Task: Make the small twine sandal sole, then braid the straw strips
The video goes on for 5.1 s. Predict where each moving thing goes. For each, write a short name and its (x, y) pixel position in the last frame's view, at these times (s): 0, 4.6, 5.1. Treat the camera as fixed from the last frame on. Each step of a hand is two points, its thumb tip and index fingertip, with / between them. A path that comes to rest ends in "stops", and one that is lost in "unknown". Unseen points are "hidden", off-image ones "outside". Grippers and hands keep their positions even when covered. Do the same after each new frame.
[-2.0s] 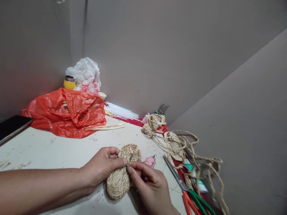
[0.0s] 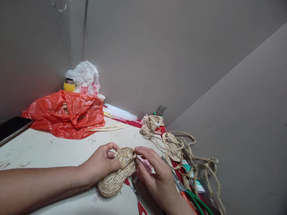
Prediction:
woven twine sandal sole: (117, 172) (122, 160) (122, 160)
left hand: (124, 166)/(120, 154) (123, 156)/(121, 149) (123, 156)/(120, 149)

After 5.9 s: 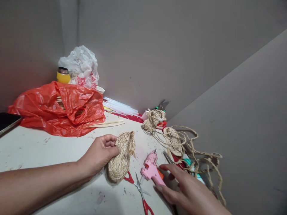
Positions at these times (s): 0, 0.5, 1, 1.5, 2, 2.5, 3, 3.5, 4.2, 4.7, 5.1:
woven twine sandal sole: (122, 156) (118, 161) (123, 162) (123, 162) (125, 161) stops
left hand: (123, 150)/(121, 144) (119, 156)/(120, 146) (130, 158)/(128, 159) (130, 163)/(130, 164) (130, 164)/(131, 168) (130, 165)/(126, 160) (130, 166)/(127, 162) (131, 164)/(128, 163) (131, 165)/(128, 160) (129, 163)/(125, 151) (128, 166)/(126, 153)
right hand: (160, 178)/(160, 168) (131, 157)/(133, 168) (130, 158)/(132, 165) (129, 161)/(129, 166) (128, 161)/(126, 166) (128, 161)/(128, 166) (131, 162)/(131, 167) (129, 162)/(131, 168) (133, 163)/(130, 165) (130, 165)/(129, 162) (130, 166)/(132, 171)

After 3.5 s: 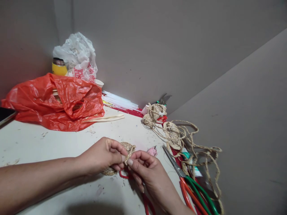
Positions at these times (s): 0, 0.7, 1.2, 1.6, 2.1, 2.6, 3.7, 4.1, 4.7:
woven twine sandal sole: (126, 153) (126, 157) (124, 155) (126, 155) (119, 160) (118, 164) (124, 168) stops
left hand: (130, 159)/(127, 158) (130, 159)/(127, 154) (128, 158)/(124, 145) (127, 160)/(125, 147) (113, 156)/(117, 149) (117, 160)/(117, 154) (123, 165)/(124, 155) (125, 164)/(124, 154) (126, 163)/(124, 153)
right hand: (128, 157)/(130, 162) (132, 157)/(129, 159) (129, 160)/(128, 157) (129, 161)/(131, 166) (129, 158)/(131, 161) (132, 158)/(133, 160) (131, 161)/(133, 161) (130, 163)/(130, 162) (132, 162)/(130, 161)

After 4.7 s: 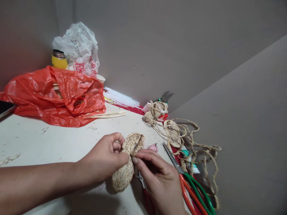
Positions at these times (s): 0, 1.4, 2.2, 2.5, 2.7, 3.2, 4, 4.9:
woven twine sandal sole: (127, 163) (127, 150) (134, 155) (135, 159) (135, 160) (139, 169) (135, 169) (134, 172)
left hand: (129, 160)/(127, 150) (132, 149)/(128, 138) (128, 152)/(130, 153) (129, 154)/(130, 157) (130, 158)/(130, 162) (130, 163)/(139, 163) (146, 164)/(150, 150) (138, 173)/(147, 165)
right hand: (135, 159)/(133, 158) (145, 152)/(142, 143) (136, 156)/(131, 147) (137, 156)/(134, 147) (137, 156)/(133, 147) (139, 156)/(134, 143) (141, 157)/(136, 148) (136, 161)/(130, 154)

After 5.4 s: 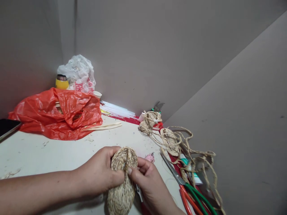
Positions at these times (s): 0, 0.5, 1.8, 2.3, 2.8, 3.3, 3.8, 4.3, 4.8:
woven twine sandal sole: (123, 181) (126, 168) (121, 172) (121, 173) (119, 177) (119, 175) (120, 180) (120, 181) (120, 175)
left hand: (125, 178)/(136, 169) (128, 160)/(130, 159) (131, 169)/(134, 162) (129, 165)/(132, 170) (127, 170)/(135, 182) (122, 169)/(119, 173) (124, 174)/(120, 179) (126, 177)/(123, 182) (131, 170)/(136, 173)
right hand: (124, 169)/(120, 160) (133, 160)/(129, 150) (132, 161)/(125, 156) (131, 160)/(125, 159) (130, 162)/(123, 164) (138, 158)/(137, 159) (135, 161)/(135, 162) (133, 164)/(135, 166) (132, 161)/(131, 153)

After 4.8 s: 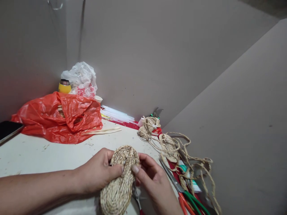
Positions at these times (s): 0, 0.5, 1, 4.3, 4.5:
woven twine sandal sole: (120, 180) (125, 177) (124, 179) (125, 167) (124, 166)
left hand: (131, 175)/(135, 178) (131, 160)/(138, 179) (133, 176)/(135, 173) (126, 162)/(123, 160) (125, 160)/(122, 159)
right hand: (132, 166)/(131, 158) (135, 162)/(133, 163) (129, 169)/(128, 164) unknown

